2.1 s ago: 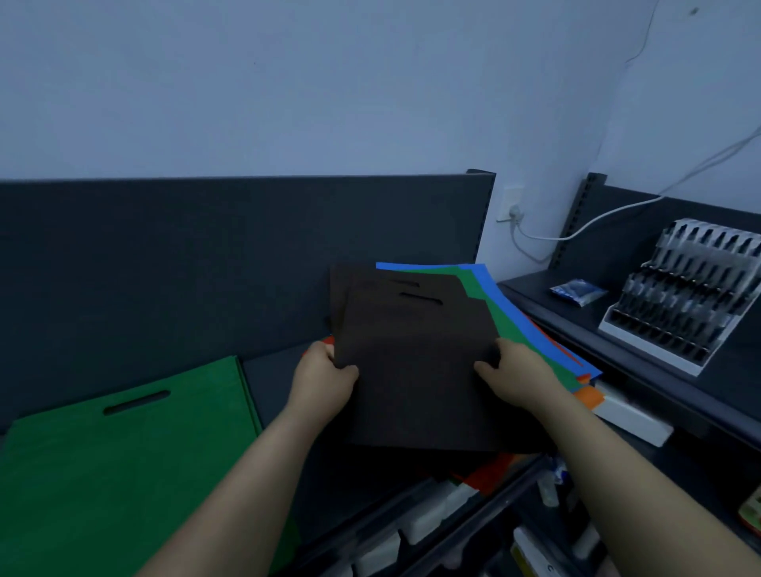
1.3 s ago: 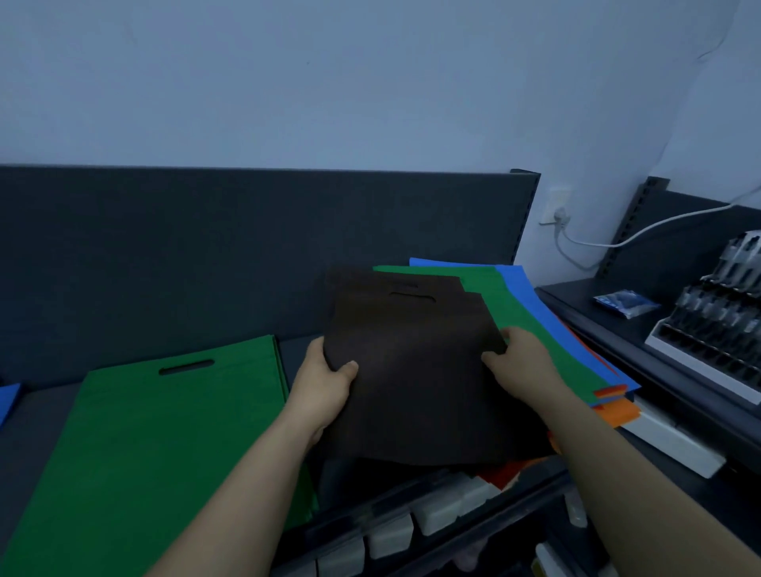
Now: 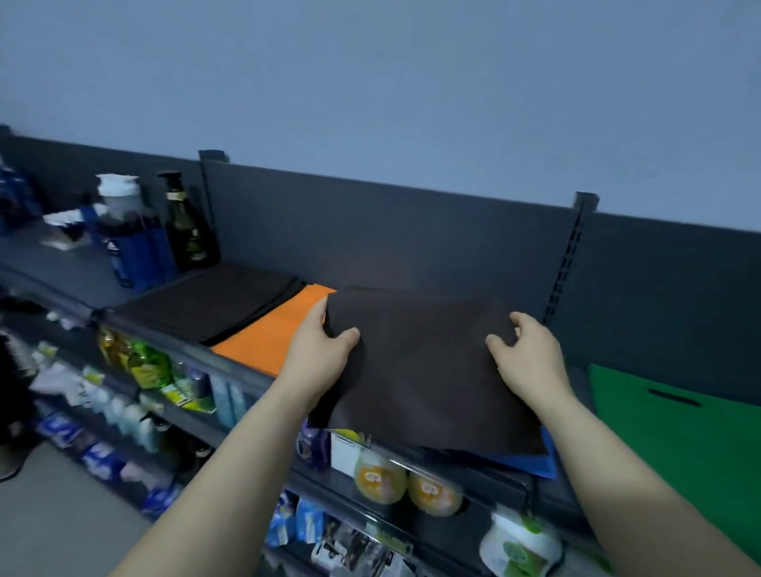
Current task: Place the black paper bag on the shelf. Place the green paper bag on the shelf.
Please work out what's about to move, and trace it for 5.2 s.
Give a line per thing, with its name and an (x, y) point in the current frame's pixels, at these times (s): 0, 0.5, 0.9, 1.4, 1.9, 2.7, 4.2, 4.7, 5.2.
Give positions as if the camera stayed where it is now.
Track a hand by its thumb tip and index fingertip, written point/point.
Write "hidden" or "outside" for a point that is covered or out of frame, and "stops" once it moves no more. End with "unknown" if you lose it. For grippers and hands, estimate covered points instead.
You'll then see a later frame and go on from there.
black paper bags: (422, 369) (259, 306) (222, 282) (183, 290) (186, 291) (183, 285) hidden hidden hidden
left hand: (356, 327)/(352, 298) (205, 281)/(193, 258) (181, 266)/(172, 245) (168, 282)/(168, 270) (168, 289)/(180, 276) (289, 312)/(307, 298) outside outside outside
right hand: (492, 332)/(515, 310) (328, 282)/(349, 265) (283, 268)/(303, 254) (245, 291)/(265, 285) (244, 301)/(261, 300) (337, 342)/(362, 332) outside outside outside

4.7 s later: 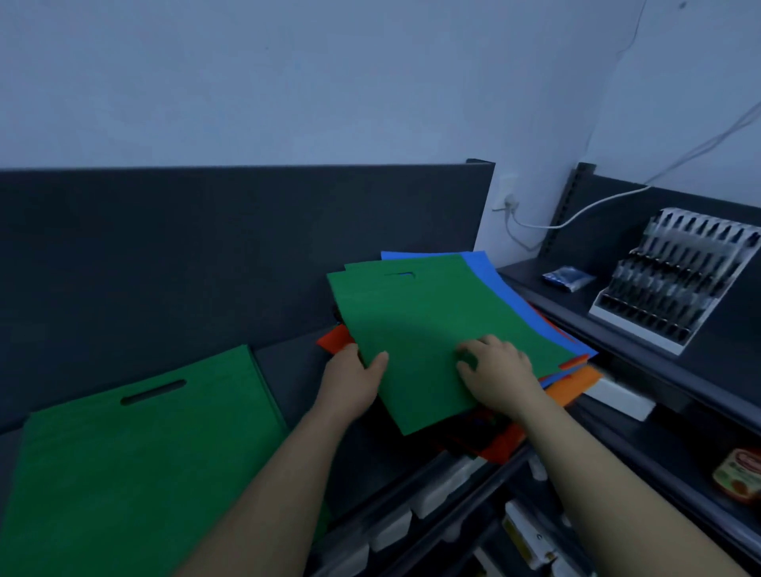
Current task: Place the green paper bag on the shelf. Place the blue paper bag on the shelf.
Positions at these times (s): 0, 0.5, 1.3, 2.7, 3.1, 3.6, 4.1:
green paper bags: (434, 333) (420, 349) (410, 356) (188, 507) (142, 488) stops
blue paper bags: (511, 297) (511, 297) (511, 297) (511, 297) (452, 320) (431, 335) (431, 339)
left hand: (387, 351)/(381, 352) (370, 353)/(356, 342) (365, 363)/(348, 336) (119, 453)/(74, 416) (339, 358)/(336, 355) (380, 358)/(368, 347) (377, 355)/(375, 358)
right hand: (460, 360)/(458, 347) (491, 340)/(487, 337) (482, 346)/(496, 336) (329, 377)/(339, 360) (477, 343)/(489, 331) (498, 346)/(512, 332) (501, 349)/(519, 337)

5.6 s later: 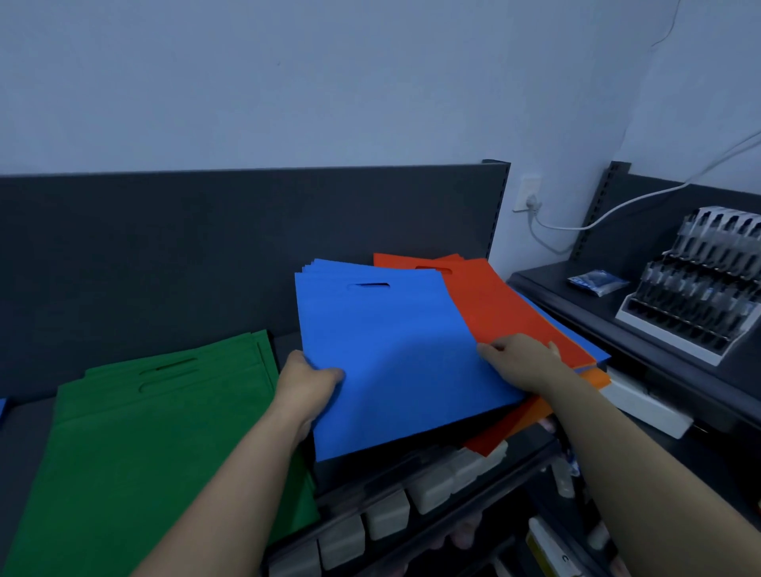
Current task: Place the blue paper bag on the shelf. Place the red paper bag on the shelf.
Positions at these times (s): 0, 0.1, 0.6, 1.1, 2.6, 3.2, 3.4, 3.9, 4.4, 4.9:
blue paper bags: (392, 357) (394, 357) (350, 360) (211, 410) outside stops
red paper bags: (499, 307) (499, 307) (499, 307) (499, 307) (499, 307) (430, 320) (444, 320) (432, 326) (433, 335) (430, 343)
left hand: (342, 368)/(324, 356) (348, 369)/(325, 350) (282, 373)/(256, 355) outside outside (313, 347)/(303, 346) (371, 341)/(357, 352) (388, 342)/(374, 345) (380, 337)/(366, 329) (379, 347)/(364, 336)
right hand: (479, 341)/(486, 362) (466, 345)/(491, 365) (417, 339)/(435, 347) (210, 393)/(234, 402) (115, 453)/(160, 421) (442, 344)/(461, 336) (473, 349)/(492, 341) (504, 345)/(526, 351) (500, 340)/(514, 334) (506, 328)/(509, 317)

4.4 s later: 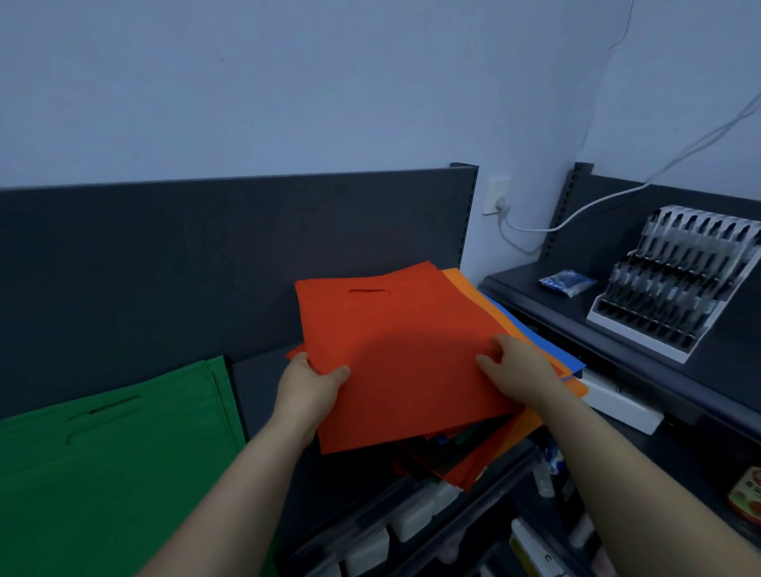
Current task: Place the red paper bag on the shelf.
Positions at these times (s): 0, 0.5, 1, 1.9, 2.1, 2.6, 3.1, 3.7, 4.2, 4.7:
green paper bags: (107, 476) (107, 476) (107, 476) (107, 476) (107, 476) (107, 476) (107, 476) (107, 476) (107, 476) (65, 514)
red paper bags: (404, 359) (396, 368) (389, 372) (97, 481) outside hidden hidden outside outside (172, 509)
left hand: (348, 361)/(332, 351) (347, 371)/(331, 359) (337, 377)/(320, 360) outside outside unknown
right hand: (476, 355)/(490, 346) (482, 341)/(484, 329) (449, 354)/(466, 351) (160, 439)/(192, 412) outside/(14, 468) outside unknown

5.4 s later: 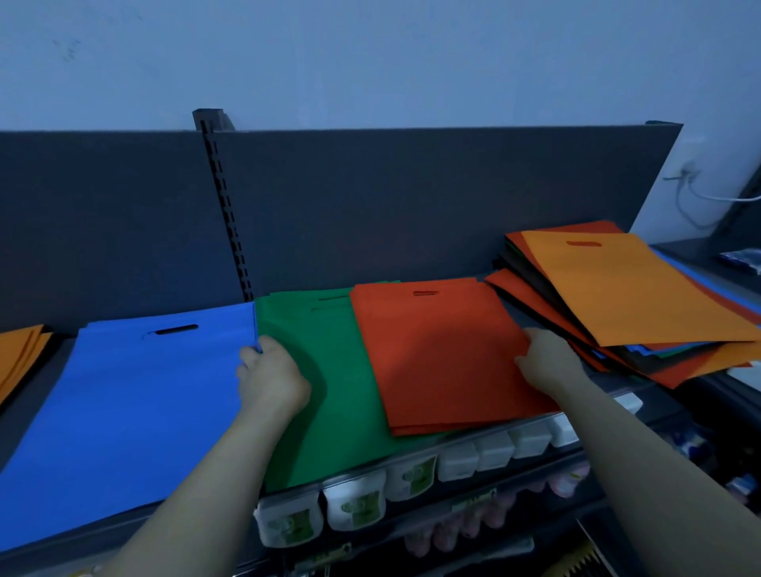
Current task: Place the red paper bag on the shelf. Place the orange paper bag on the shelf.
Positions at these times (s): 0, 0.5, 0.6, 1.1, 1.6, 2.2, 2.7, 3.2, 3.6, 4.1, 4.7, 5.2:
green paper bags: (331, 381) (287, 378) stops
red paper bags: (446, 353) (485, 349) (488, 349) (522, 336) (552, 325) (574, 309) stops
orange paper bags: (624, 288) (624, 288) (624, 288) (624, 288) (624, 288) (650, 280) (596, 295) (601, 293) (599, 283) (525, 283) (327, 290) (132, 318)
left hand: (290, 382)/(265, 348) (404, 349)/(373, 346) (411, 351)/(381, 340) unknown

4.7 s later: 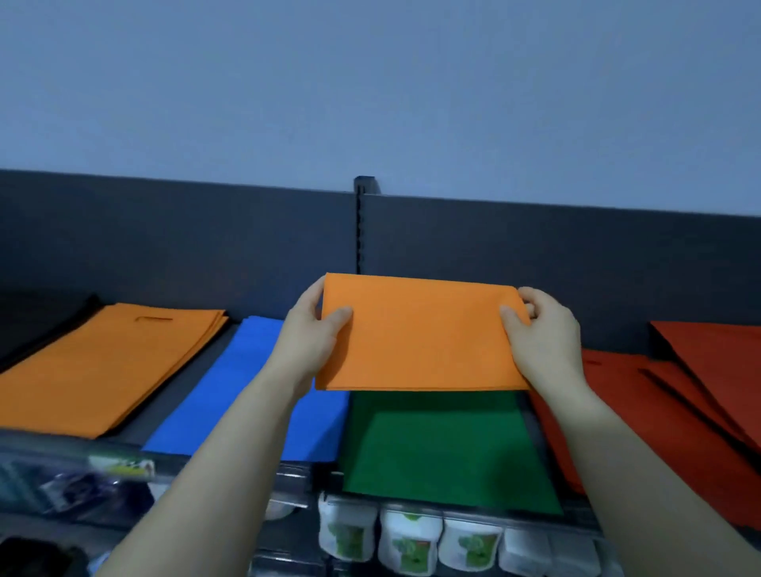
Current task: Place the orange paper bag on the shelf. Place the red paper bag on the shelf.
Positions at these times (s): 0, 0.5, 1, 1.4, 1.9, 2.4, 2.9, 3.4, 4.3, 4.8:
orange paper bags: (422, 333) (271, 320) (196, 277) (169, 377) (158, 375) (158, 375) hidden hidden hidden hidden
red paper bags: (719, 369) (719, 369) (719, 369) (719, 369) (719, 369) (719, 369) (719, 369) (719, 369) outside outside
left hand: (344, 304)/(339, 273) (154, 305)/(146, 277) (36, 238)/(35, 210) (30, 365)/(29, 344) (97, 337)/(103, 316) (343, 356)/(352, 332) (596, 394)/(591, 372) (708, 403)/(697, 394) (734, 399)/(708, 397) (735, 403)/(699, 386)
right hand: (507, 303)/(517, 289) (324, 276)/(336, 258) (215, 243)/(237, 230) (168, 369)/(193, 369) (208, 359)/(230, 344) (455, 411)/(475, 394) outside outside outside outside

